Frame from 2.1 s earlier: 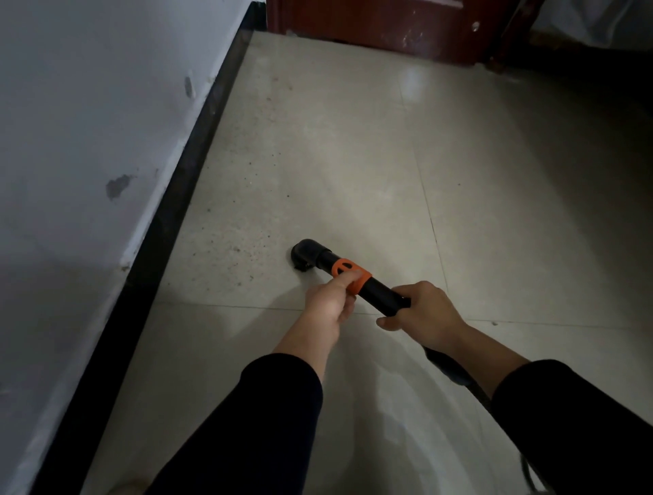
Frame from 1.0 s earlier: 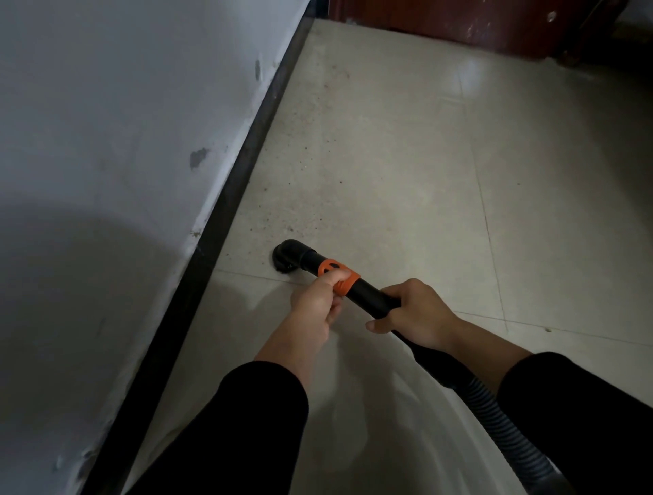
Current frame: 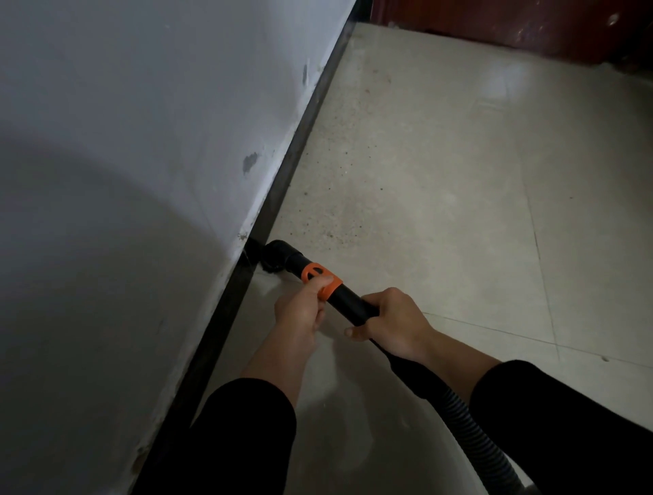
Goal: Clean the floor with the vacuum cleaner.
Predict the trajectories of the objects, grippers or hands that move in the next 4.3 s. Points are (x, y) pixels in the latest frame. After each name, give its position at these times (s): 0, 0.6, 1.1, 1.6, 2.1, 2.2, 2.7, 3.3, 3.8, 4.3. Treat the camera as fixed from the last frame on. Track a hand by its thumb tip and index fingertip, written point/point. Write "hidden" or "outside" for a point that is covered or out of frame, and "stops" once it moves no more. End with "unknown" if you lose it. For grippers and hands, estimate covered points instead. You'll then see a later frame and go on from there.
black and orange vacuum cleaner wand with brush nozzle and hose: (343, 298) (332, 285) (326, 268) (338, 275) (367, 284) (372, 286) (393, 285) (423, 286) (450, 285) (442, 271)
left hand: (328, 277)/(323, 287) (318, 269)/(312, 274) (312, 252)/(310, 259) (324, 262)/(322, 264) (352, 269)/(349, 269) (356, 270)/(352, 270) (379, 269)/(372, 273) (410, 266)/(400, 271) (438, 264)/(422, 272) (430, 250)/(422, 258)
right hand: (346, 331)/(354, 322) (340, 315)/(347, 306) (334, 293)/(338, 284) (347, 302)/(354, 296) (378, 313)/(383, 306) (383, 314)/(388, 308) (403, 315)/(408, 307) (429, 315)/(436, 307) (456, 312)/(462, 305) (438, 292)/(448, 286)

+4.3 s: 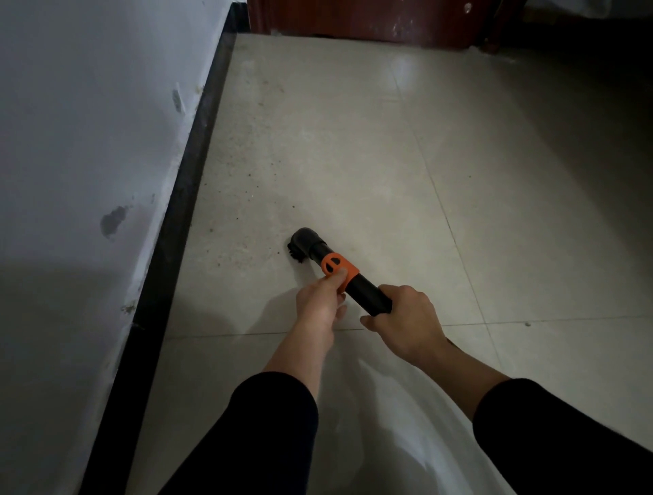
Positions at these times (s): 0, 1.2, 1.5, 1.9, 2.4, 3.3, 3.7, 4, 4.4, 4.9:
black and orange vacuum cleaner wand with brush nozzle and hose: (360, 288) (310, 292) (297, 298) (278, 307) (293, 322) (257, 266) (251, 254) (262, 248) (301, 244) (338, 236)
left hand: (343, 270)/(339, 278) (295, 274)/(290, 282) (281, 279)/(277, 287) (261, 292)/(257, 300) (275, 308)/(276, 315) (241, 257)/(245, 262) (236, 247)/(238, 250) (245, 241)/(250, 245) (286, 237)/(288, 242) (323, 230)/(321, 236)
right hand: (361, 313)/(370, 303) (312, 322)/(319, 314) (300, 329)/(305, 320) (287, 339)/(292, 332) (304, 351)/(309, 340) (262, 293)/(272, 277) (258, 274)/(266, 260) (271, 266)/(276, 252) (310, 268)/(315, 254) (349, 262)/(353, 250)

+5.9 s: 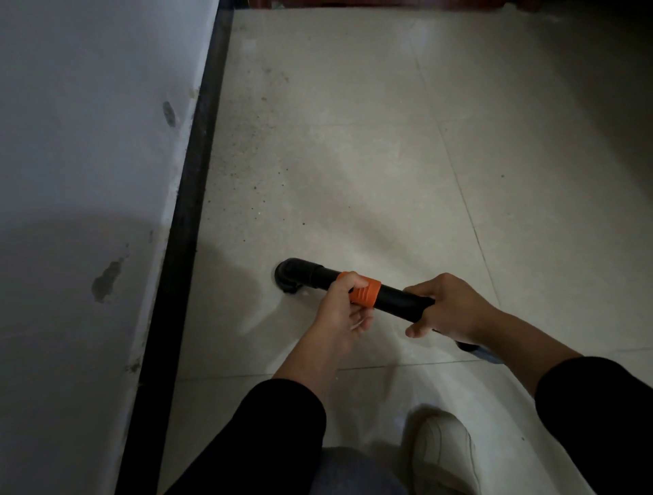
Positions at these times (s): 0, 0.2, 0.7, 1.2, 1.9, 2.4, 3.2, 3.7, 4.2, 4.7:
black and orange vacuum cleaner wand with brush nozzle and hose: (388, 299) (388, 295) (368, 259) (383, 248) (382, 250) (339, 254) (284, 269) (260, 273) (258, 264) (254, 246)
left hand: (367, 284)/(369, 287) (369, 280)/(368, 285) (353, 242)/(352, 255) (367, 227)/(367, 237) (368, 232)/(368, 244) (325, 235)/(327, 252) (266, 250)/(265, 268) (240, 253)/(241, 267) (237, 246)/(246, 260) (239, 233)/(249, 242)
right hand: (407, 334)/(399, 315) (404, 330)/(402, 314) (374, 288)/(380, 275) (394, 273)/(394, 264) (381, 280)/(388, 268) (339, 286)/(346, 275) (292, 304)/(293, 290) (266, 307)/(266, 293) (266, 294)/(266, 279) (259, 272)/(263, 261)

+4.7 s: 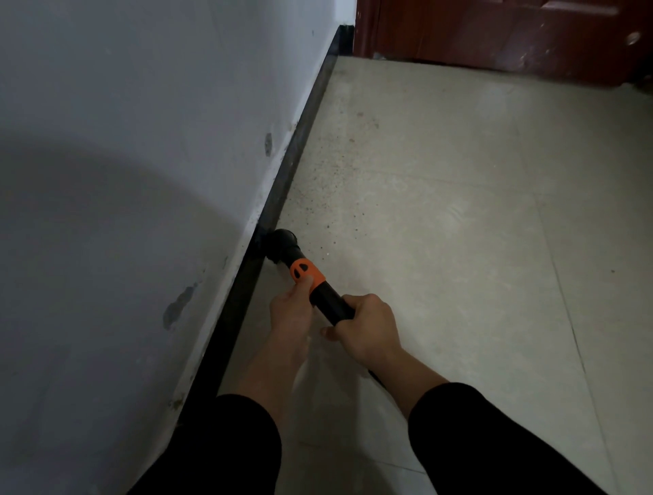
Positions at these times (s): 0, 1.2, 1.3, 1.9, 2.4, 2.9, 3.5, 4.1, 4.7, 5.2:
black and orange vacuum cleaner wand with brush nozzle and hose: (324, 296) (375, 311) (376, 311) (418, 275) (441, 247) (413, 233) (381, 238) (349, 241) (342, 230) (337, 220)
left hand: (311, 278)/(318, 289) (360, 286)/(363, 301) (360, 286)/(363, 299) (399, 255)/(405, 264) (423, 231)/(431, 239) (395, 219)/(401, 227) (365, 223)/(367, 228) (334, 228)/(338, 230) (331, 215)/(332, 215) (326, 203)/(329, 206)
right hand: (325, 328)/(330, 316) (369, 345)/(380, 330) (368, 344)/(379, 329) (425, 312)/(440, 289) (453, 280)/(461, 261) (429, 263)/(434, 248) (390, 271)/(398, 260) (359, 274)/(365, 265) (347, 258)/(353, 251) (338, 246)/(345, 240)

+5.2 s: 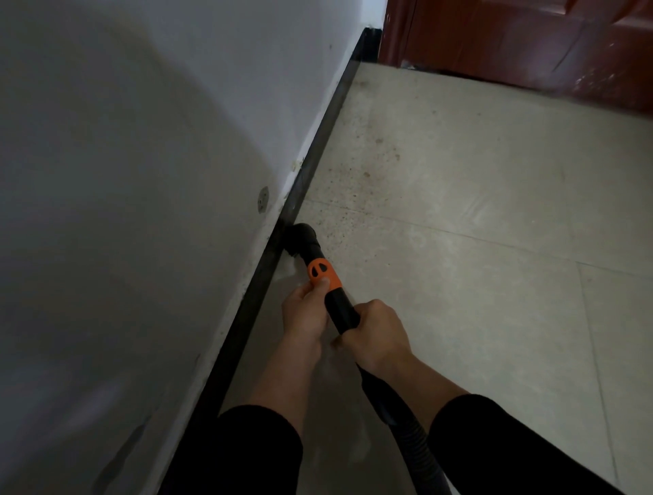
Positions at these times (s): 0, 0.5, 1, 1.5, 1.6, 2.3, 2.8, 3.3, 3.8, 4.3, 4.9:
black and orange vacuum cleaner wand with brush nozzle and hose: (338, 302) (350, 310) (384, 320) (429, 328) (439, 330) (511, 355) (540, 362) (502, 307) (479, 288) (458, 287) (417, 281)
left hand: (327, 280)/(329, 281) (338, 287)/(341, 290) (369, 294)/(370, 296) (413, 300)/(416, 314) (424, 302)/(427, 316) (494, 323)/(492, 334) (530, 333)/(508, 337) (480, 277)/(471, 287) (476, 263)/(459, 272) (454, 261)/(439, 269) (413, 256)/(402, 266)
right hand: (335, 340)/(346, 328) (357, 349)/(365, 339) (395, 357)/(400, 347) (437, 369)/(443, 358) (448, 373)/(455, 363) (523, 397)/(529, 386) (558, 401)/(564, 381) (506, 338)/(518, 323) (480, 319)/(489, 310) (456, 325)/(470, 317) (420, 319)/(431, 312)

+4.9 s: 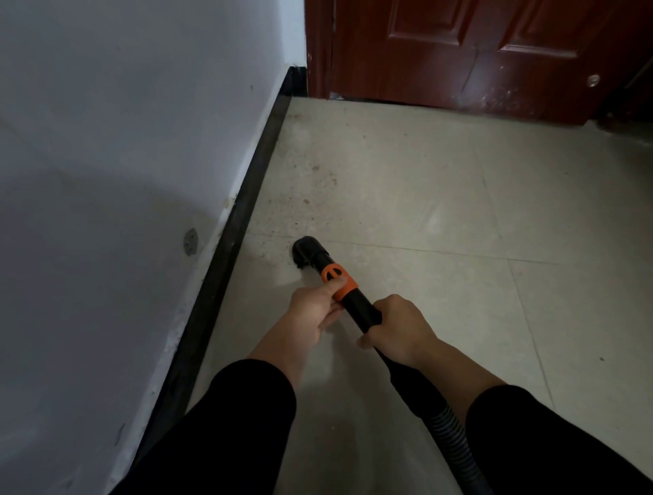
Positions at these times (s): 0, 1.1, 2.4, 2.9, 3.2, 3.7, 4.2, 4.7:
black and orange vacuum cleaner wand with brush nozzle and hose: (355, 302) (294, 306) (295, 270) (318, 274) (334, 278) (354, 275) (382, 269) (417, 268)
left hand: (347, 278)/(341, 288) (285, 278)/(277, 291) (286, 244)/(284, 258) (307, 248)/(302, 261) (323, 249)/(317, 264) (344, 248)/(339, 262) (376, 242)/(368, 256) (411, 242)/(402, 256)
right hand: (361, 340)/(371, 331) (296, 346)/(310, 333) (301, 296)/(304, 289) (325, 301)/(329, 294) (342, 306)/(345, 298) (363, 304)/(367, 296) (387, 296)/(392, 290) (419, 295)/(424, 288)

